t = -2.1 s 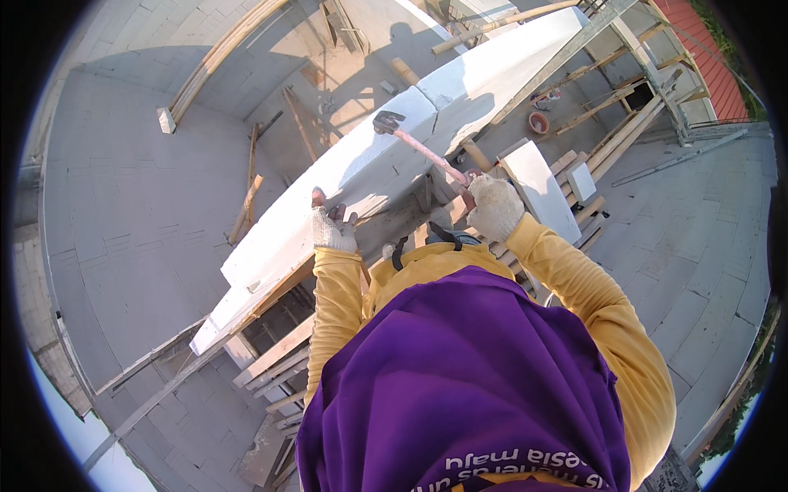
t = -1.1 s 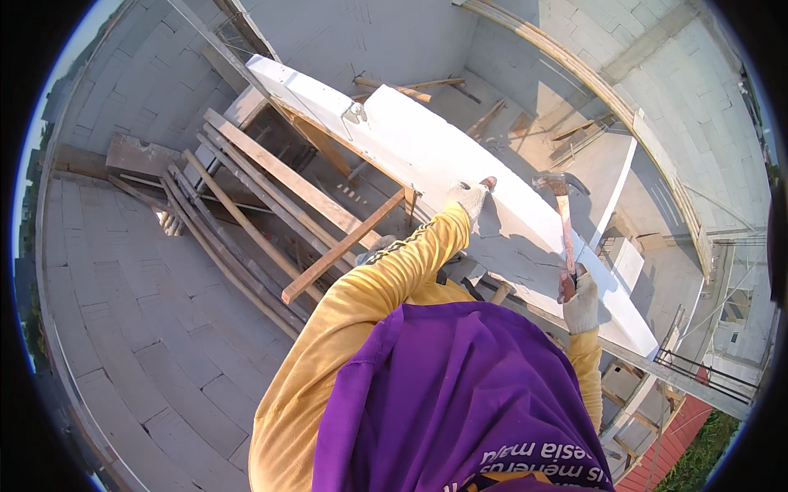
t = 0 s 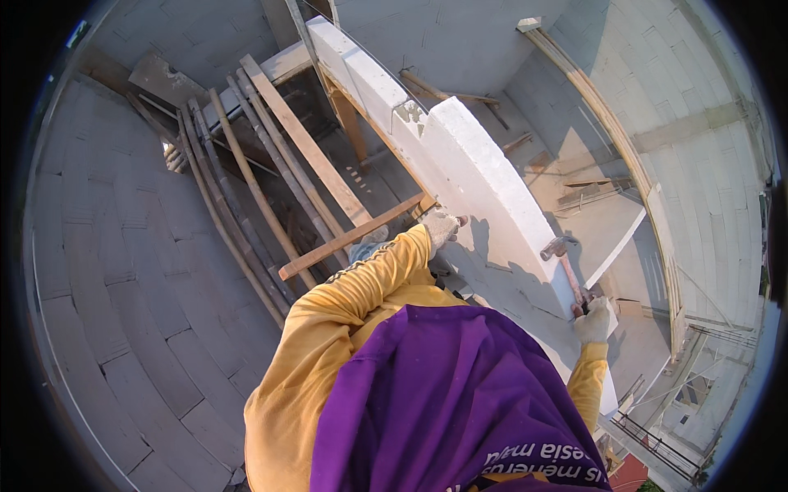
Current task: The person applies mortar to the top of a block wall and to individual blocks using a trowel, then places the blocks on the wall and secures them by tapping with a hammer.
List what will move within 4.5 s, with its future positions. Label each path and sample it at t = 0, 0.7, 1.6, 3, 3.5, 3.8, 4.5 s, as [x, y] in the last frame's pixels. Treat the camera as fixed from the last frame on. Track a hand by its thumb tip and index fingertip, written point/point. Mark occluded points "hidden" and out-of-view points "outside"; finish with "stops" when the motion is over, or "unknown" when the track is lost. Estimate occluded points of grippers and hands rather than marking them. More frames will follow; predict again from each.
claw hammer with pinkish handle: [569, 273] [582, 280] [578, 284] [577, 269] [563, 240] stops
left hand: [467, 218]/[459, 223] [304, 237]/[290, 237] [302, 273]/[295, 267] [310, 259]/[297, 262] [274, 66]/[276, 68] [278, 9]/[283, 13] [305, 18]/[308, 16]
right hand: [579, 311]/[589, 302] [581, 274]/[587, 261] [597, 290]/[604, 280] [594, 262]/[599, 257] [556, 186]/[563, 183] [411, 32]/[415, 35] outside/[310, 1]

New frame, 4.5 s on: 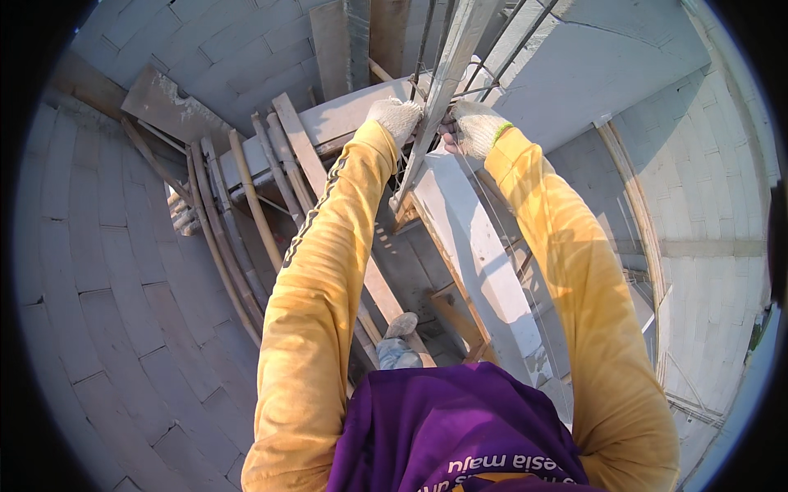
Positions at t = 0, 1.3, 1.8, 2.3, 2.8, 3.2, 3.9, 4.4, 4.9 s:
claw hammer with pinkish handle: [600, 467] [600, 467] [600, 467] [600, 467] [588, 460] [588, 465] [574, 476] [597, 465] [593, 445]
left hand: [411, 132]/[414, 127] [403, 131]/[404, 117] [348, 109]/[359, 113] [443, 349]/[442, 355] [583, 429]/[587, 417] [578, 420]/[591, 399] [578, 422]/[589, 399] [583, 419]/[595, 399] [535, 405]/[526, 396]
right hand: [445, 106]/[437, 117] [429, 97]/[424, 112] [440, 269]/[449, 256] [547, 460]/[552, 458] [579, 476]/[589, 469] [575, 481]/[581, 478] [541, 489]/[550, 484] [581, 475]/[582, 473] [585, 457]/[589, 451]

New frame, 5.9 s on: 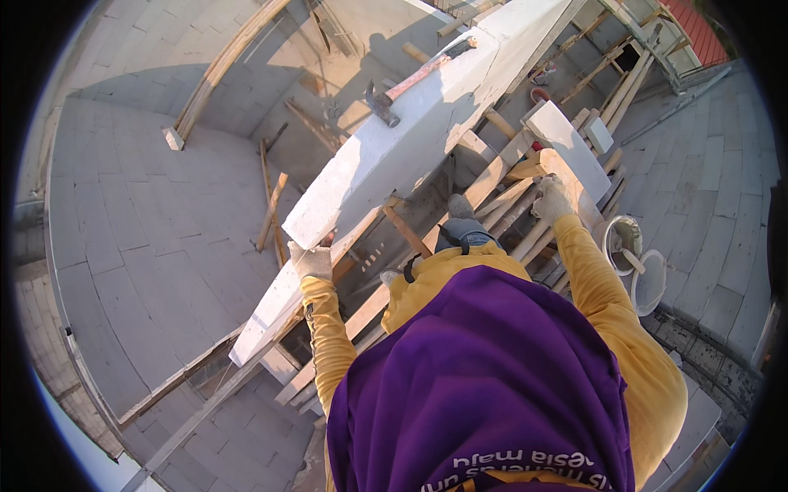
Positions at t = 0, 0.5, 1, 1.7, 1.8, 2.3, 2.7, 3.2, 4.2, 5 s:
white mortar bucket: [623, 245] [623, 245] [625, 240] [589, 209] [567, 199] [400, 268] [285, 417] [309, 397] [288, 440] [288, 423]
mortar trowel: [628, 256] [628, 256] [628, 256] [599, 213] [584, 209] [501, 260] [424, 301] [341, 338] [328, 336] [339, 350]
left hand: [297, 231]/[302, 221] [321, 237]/[306, 230] [335, 285]/[323, 268] [412, 256]/[396, 239] [443, 256]/[423, 232] [410, 291]/[374, 257] [379, 337]/[323, 342] [359, 366]/[331, 373] [325, 381]/[298, 380] [338, 384]/[312, 386]
right hand: [541, 197]/[541, 187] [537, 248]/[538, 240] [596, 251]/[608, 245] [640, 207]/[631, 218] [633, 187]/[621, 192] [416, 231]/[405, 236] [315, 354]/[309, 352] [378, 299]/[360, 282] [363, 310]/[347, 307] [364, 332]/[358, 306]

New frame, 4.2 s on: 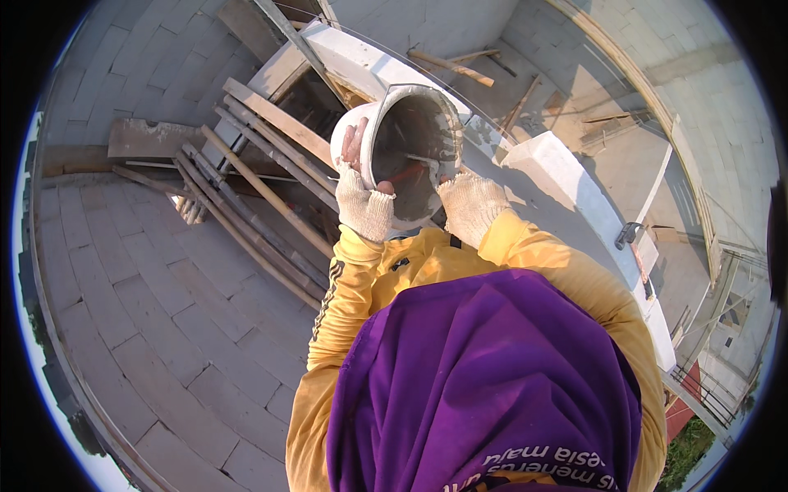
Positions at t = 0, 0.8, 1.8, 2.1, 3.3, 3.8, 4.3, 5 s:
white mortar bucket: [400, 155] [402, 150] [365, 149] [350, 146] [318, 63] [354, 106] [353, 135] [320, 175]
mortar trowel: [428, 170] [406, 182] [500, 154] [467, 135] [361, 147] [382, 128] [461, 118] [358, 48]
left hand: [392, 175]/[371, 131] [370, 187]/[348, 145] [331, 172]/[327, 161] [319, 173]/[315, 162] [322, 127]/[316, 86] [340, 143]/[336, 123] [336, 162]/[333, 149] [306, 208]/[303, 202]
right hand: [456, 208]/[453, 188] [431, 211]/[446, 196] [498, 207]/[506, 186] [466, 189]/[478, 163] [377, 163]/[394, 173] [405, 151]/[420, 156] [471, 143]/[482, 146] [371, 71]/[379, 64]

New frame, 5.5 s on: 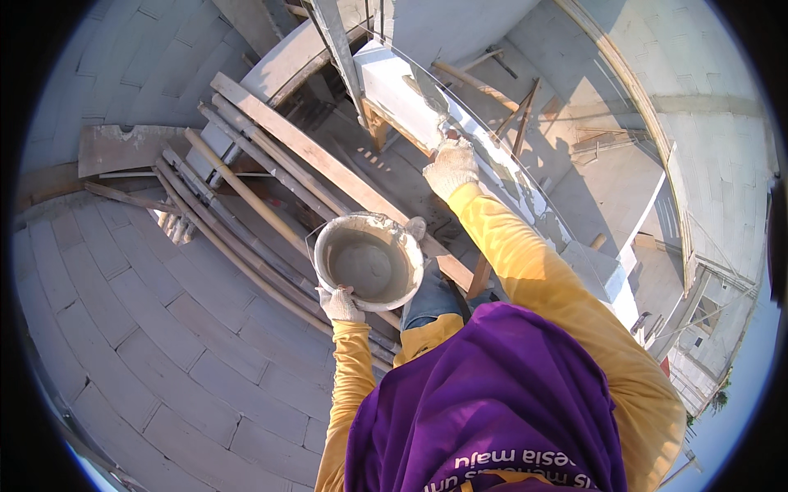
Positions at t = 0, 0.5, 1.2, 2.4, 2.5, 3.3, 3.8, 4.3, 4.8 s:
white mortar bucket: [368, 261] [358, 266] [386, 244] [438, 240] [452, 243] [441, 222] [387, 234] [362, 252] [377, 235]
mortar trowel: [435, 106] [428, 113] [513, 215] [515, 275] [504, 259] [464, 241] [473, 135] [433, 111] [499, 189]
left hand: [343, 288]/[332, 277] [332, 287]/[323, 279] [352, 265]/[343, 251] [405, 245]/[402, 220] [422, 251]/[422, 214] [406, 236]/[401, 210] [357, 253]/[345, 235] [331, 270]/[322, 259] [342, 250]/[337, 240]
right hand: [433, 161]/[445, 139] [429, 168]/[438, 146] [509, 266]/[520, 250] [520, 314]/[527, 300] [515, 300]/[520, 283] [479, 268]/[474, 266] [487, 172]/[491, 160] [431, 136]/[433, 152] [506, 209]/[495, 211]

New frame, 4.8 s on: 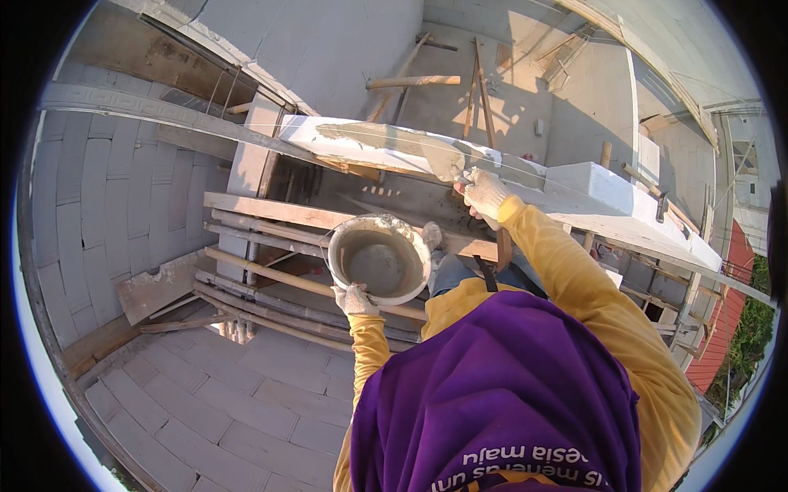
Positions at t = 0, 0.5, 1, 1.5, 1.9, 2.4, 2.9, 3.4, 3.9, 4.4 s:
white mortar bucket: [379, 258] [391, 251] [393, 250] [381, 279] [376, 304] [381, 280] [416, 232] [455, 230] [437, 228] [428, 231]
mortar trowel: [449, 166] [513, 192] [509, 198] [420, 187] [377, 200] [383, 206] [441, 203] [441, 249] [493, 224] [565, 220]
left hand: [356, 284]/[349, 278] [363, 270]/[359, 268] [364, 269]/[358, 263] [361, 301]/[350, 291] [360, 330]/[343, 318] [366, 307]/[351, 294] [410, 259]/[395, 215] [430, 262]/[415, 216] [403, 250]/[389, 225] [396, 247]/[384, 225]
right hand: [464, 180]/[458, 186] [523, 214]/[519, 214] [517, 214]/[508, 223] [427, 209]/[424, 209] [393, 212]/[384, 214] [408, 227]/[414, 223] [459, 231]/[455, 213] [460, 264]/[464, 251] [511, 248]/[511, 256] [580, 255]/[564, 266]

